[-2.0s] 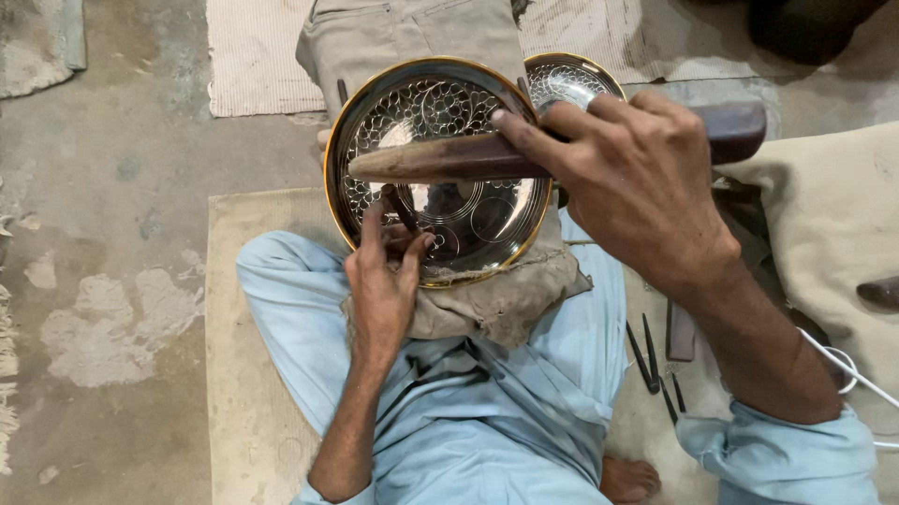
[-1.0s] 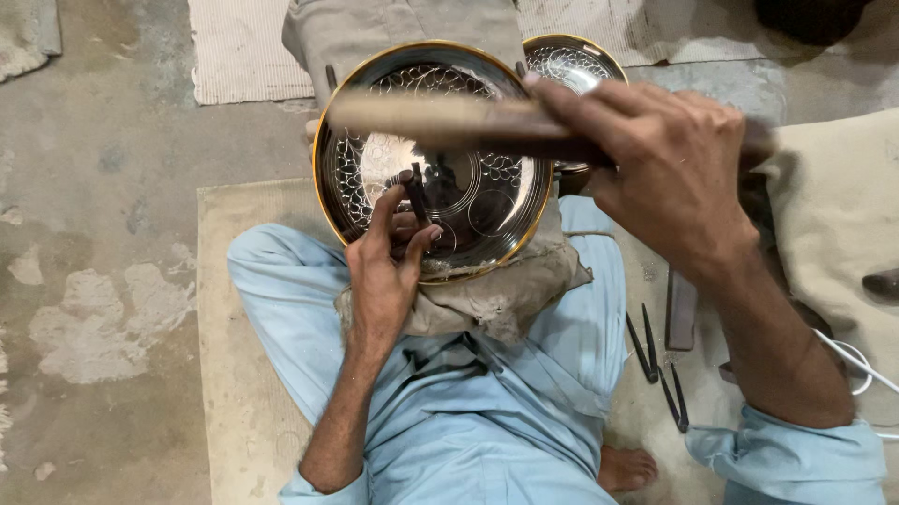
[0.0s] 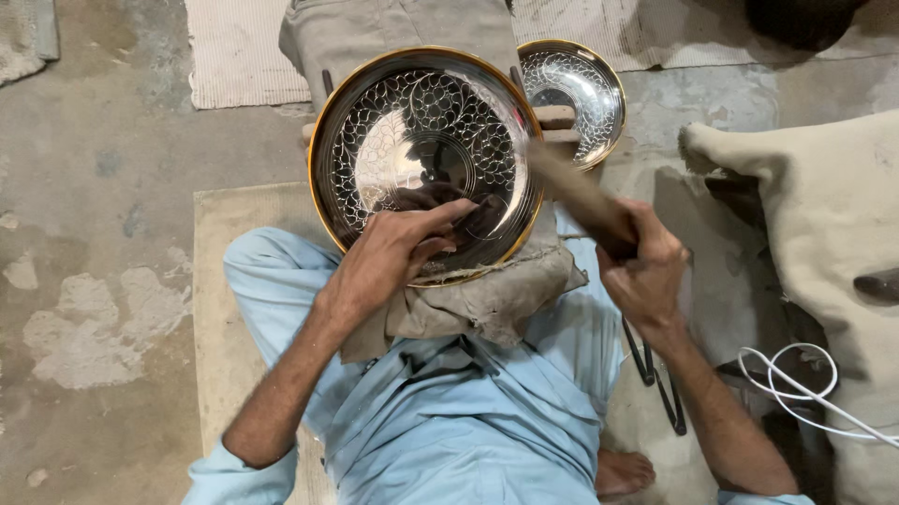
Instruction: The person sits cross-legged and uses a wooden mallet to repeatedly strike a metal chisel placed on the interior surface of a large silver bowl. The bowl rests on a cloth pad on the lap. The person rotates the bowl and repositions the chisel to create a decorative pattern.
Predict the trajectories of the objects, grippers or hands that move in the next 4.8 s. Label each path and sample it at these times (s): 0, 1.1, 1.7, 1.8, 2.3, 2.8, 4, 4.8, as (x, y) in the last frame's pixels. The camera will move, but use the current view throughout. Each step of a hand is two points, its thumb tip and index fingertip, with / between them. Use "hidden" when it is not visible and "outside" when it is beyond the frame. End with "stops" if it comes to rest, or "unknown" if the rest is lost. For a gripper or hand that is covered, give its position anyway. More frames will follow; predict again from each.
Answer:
wooden stick mallet: (593, 210) (603, 199) (560, 79) (579, 98) (628, 235) (630, 312) (600, 239) (620, 235)
small metal chisel: (465, 226) (439, 213) (459, 203) (480, 210) (515, 242) (521, 261) (490, 223) (489, 223)
left hand: (449, 247)/(474, 201) (433, 234)/(452, 188) (450, 235)/(463, 172) (466, 239)/(485, 179) (485, 252)/(534, 227) (483, 246)/(534, 246) (455, 240)/(510, 210) (458, 239)/(495, 199)
right hand: (604, 231)/(615, 200) (572, 243)/(588, 222) (541, 164)/(563, 136) (548, 182)/(575, 154) (595, 289)/(619, 270) (600, 291)/(617, 288) (584, 276)/(606, 254) (605, 265)/(627, 229)

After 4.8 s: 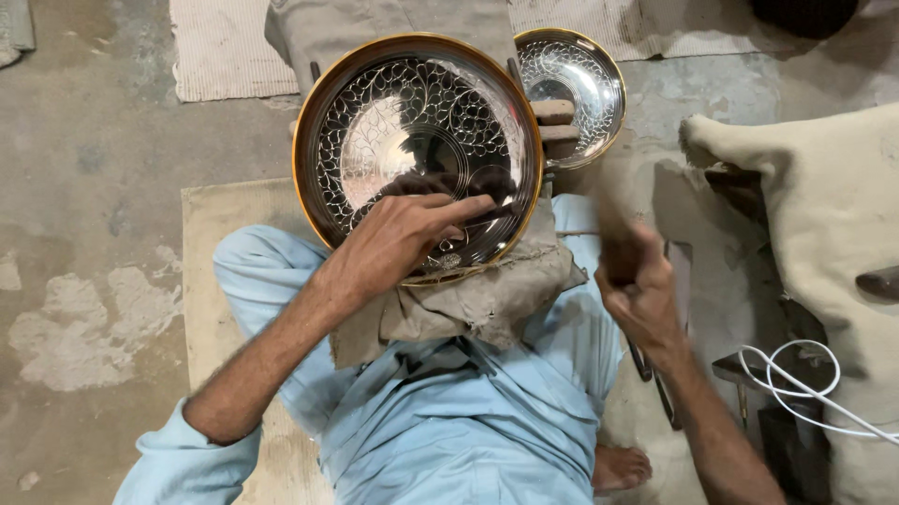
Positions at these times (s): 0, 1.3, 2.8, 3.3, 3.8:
wooden stick mallet: (615, 231) (477, 96) (577, 199) (586, 229) (594, 263)
small metal chisel: (480, 220) (413, 193) (482, 218) (493, 235) (496, 247)
left hand: (449, 237)/(487, 196) (427, 219)/(395, 170) (457, 241)/(489, 194) (447, 248)/(498, 217) (451, 239)/(507, 228)
right hand: (600, 261)/(622, 225) (559, 137)/(532, 52) (615, 230)/(620, 207) (613, 243)/(617, 230) (617, 274)/(622, 257)

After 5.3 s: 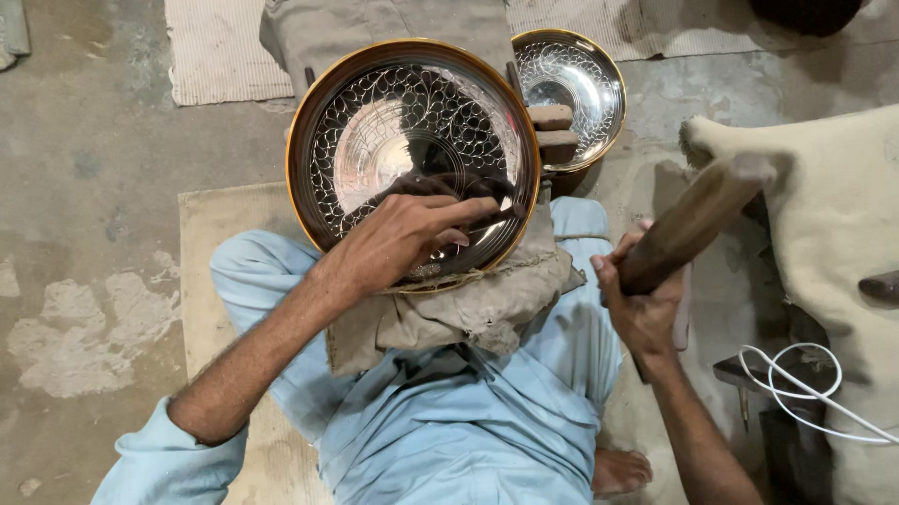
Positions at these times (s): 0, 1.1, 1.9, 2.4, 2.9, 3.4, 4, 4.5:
wooden stick mallet: (685, 229) (572, 169) (533, 85) (579, 116) (636, 180) (664, 257) (578, 254) (630, 211)
small metal chisel: (490, 220) (428, 202) (430, 201) (449, 205) (474, 218) (490, 240) (494, 255) (389, 196)
left hand: (449, 243)/(492, 199) (439, 225)/(424, 176) (442, 231)/(422, 184) (443, 233)/(445, 184) (455, 246)/(474, 199) (450, 259)/(497, 220) (445, 256)/(494, 244) (413, 215)/(374, 171)
right hand: (600, 265)/(637, 235) (613, 214)/(610, 158) (592, 131)/(587, 58) (612, 180)/(618, 106) (619, 217)/(638, 159) (617, 250)/(624, 238) (609, 267)/(614, 249) (561, 271)/(572, 262)

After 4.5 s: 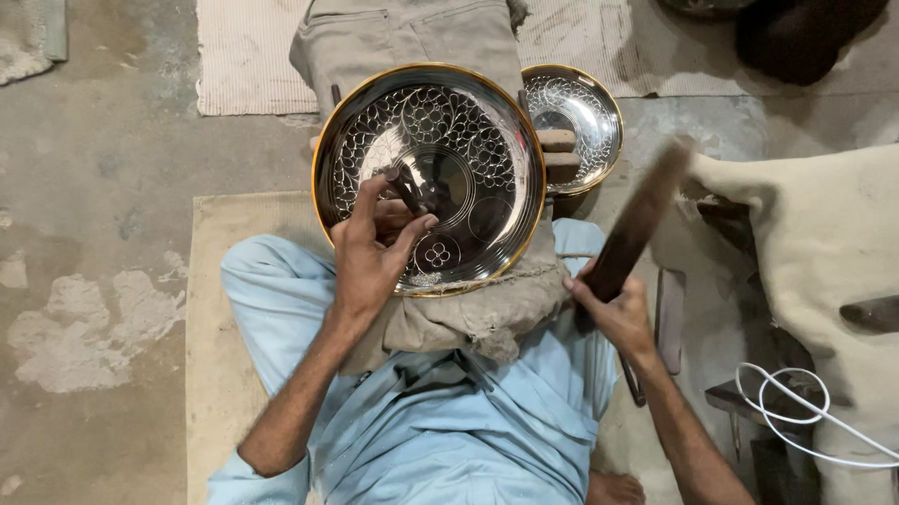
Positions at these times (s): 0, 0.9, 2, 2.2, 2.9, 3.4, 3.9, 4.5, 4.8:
wooden stick mallet: (635, 227) (472, 111) (543, 170) (548, 190) (593, 196) (586, 134) (565, 103) (538, 143) (535, 140)
small metal chisel: (410, 198) (412, 196) (460, 201) (460, 206) (447, 189) (448, 195) (433, 189) (411, 197) (426, 194)
left hand: (431, 217)/(399, 173) (432, 215)/(404, 172) (450, 225)/(457, 178) (457, 232)/(475, 185) (441, 218)/(446, 166) (438, 219)/(445, 168) (436, 217)/(424, 165) (429, 217)/(398, 169) (434, 219)/(414, 172)
right hand: (567, 281)/(577, 274) (552, 149)/(511, 92) (611, 213)/(604, 152) (610, 237)/(613, 181) (607, 250)/(624, 199) (619, 199)/(613, 142) (601, 168)/(577, 105) (546, 152)/(510, 91) (582, 149)/(542, 94)

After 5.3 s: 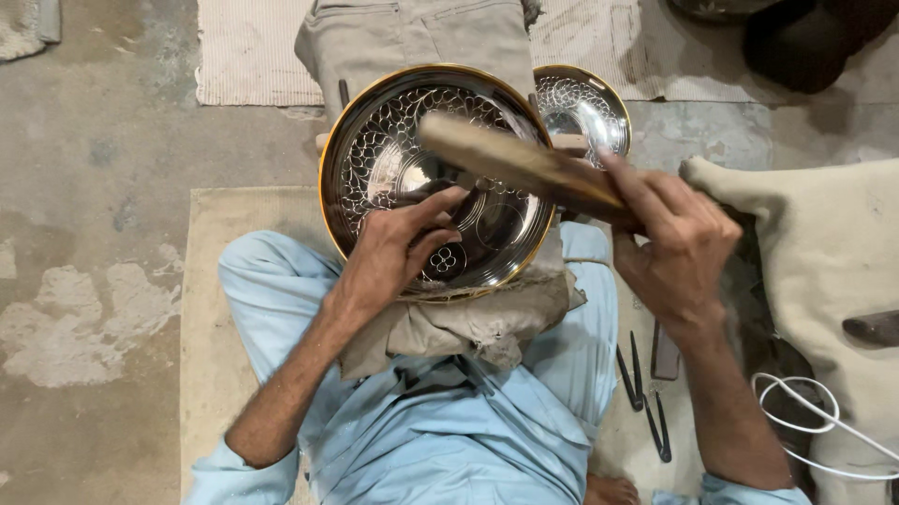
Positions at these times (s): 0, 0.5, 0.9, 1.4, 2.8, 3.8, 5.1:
wooden stick mallet: (555, 175) (600, 264) (611, 206) (560, 194) (549, 161) (545, 185) (588, 215)
small metal chisel: (458, 208) (483, 248) (462, 203) (459, 209) (426, 207) (444, 210) (467, 212)
left hand: (452, 232)/(461, 185) (456, 260)/(503, 234) (450, 232)/(462, 178) (451, 237)/(474, 184) (434, 229)/(417, 180) (441, 238)/(436, 188) (448, 237)/(471, 188)
right hand: (617, 203)/(607, 147) (606, 267)/(630, 248) (614, 258)/(638, 215) (617, 229)/(620, 173) (588, 166)/(558, 121) (605, 202)/(583, 153) (604, 269)/(624, 224)

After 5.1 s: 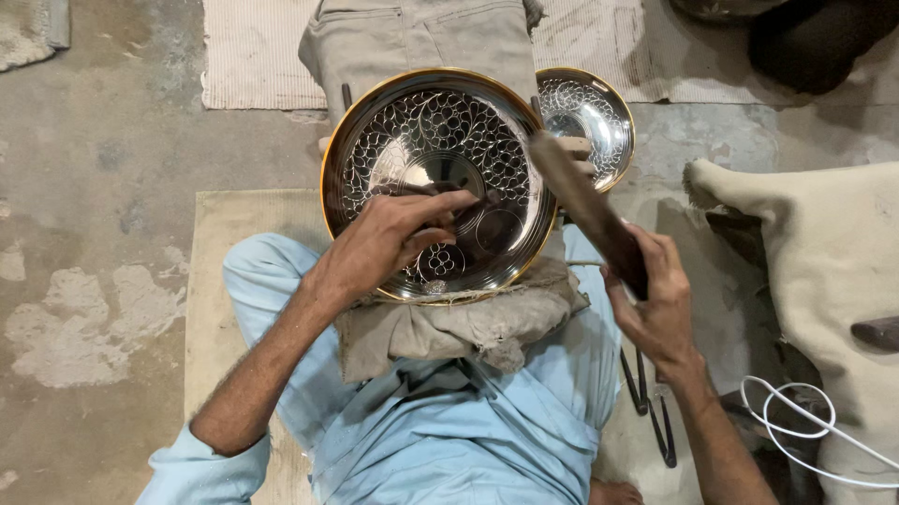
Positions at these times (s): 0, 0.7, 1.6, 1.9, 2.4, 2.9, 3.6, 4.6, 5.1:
wooden stick mallet: (593, 217) (602, 214) (572, 116) (506, 122) (473, 123) (550, 160) (545, 172) (572, 284) (609, 221)
small metal chisel: (471, 215) (471, 223) (432, 208) (415, 214) (396, 223) (400, 220) (426, 215) (482, 261) (436, 209)
left hand: (451, 239)/(474, 191) (450, 244)/(471, 196) (429, 232)/(423, 184) (427, 238)/(403, 191) (421, 238)/(388, 203) (424, 236)/(387, 201) (434, 243)/(417, 195) (444, 262)/(496, 246) (431, 240)/(434, 182)
right hand: (609, 273)/(629, 227) (616, 243)/(639, 202) (602, 195)/(585, 125) (557, 174)/(528, 111) (563, 159)/(519, 78) (540, 154)/(495, 115) (580, 190)/(543, 132) (601, 305)/(614, 287) (612, 276)/(633, 233)

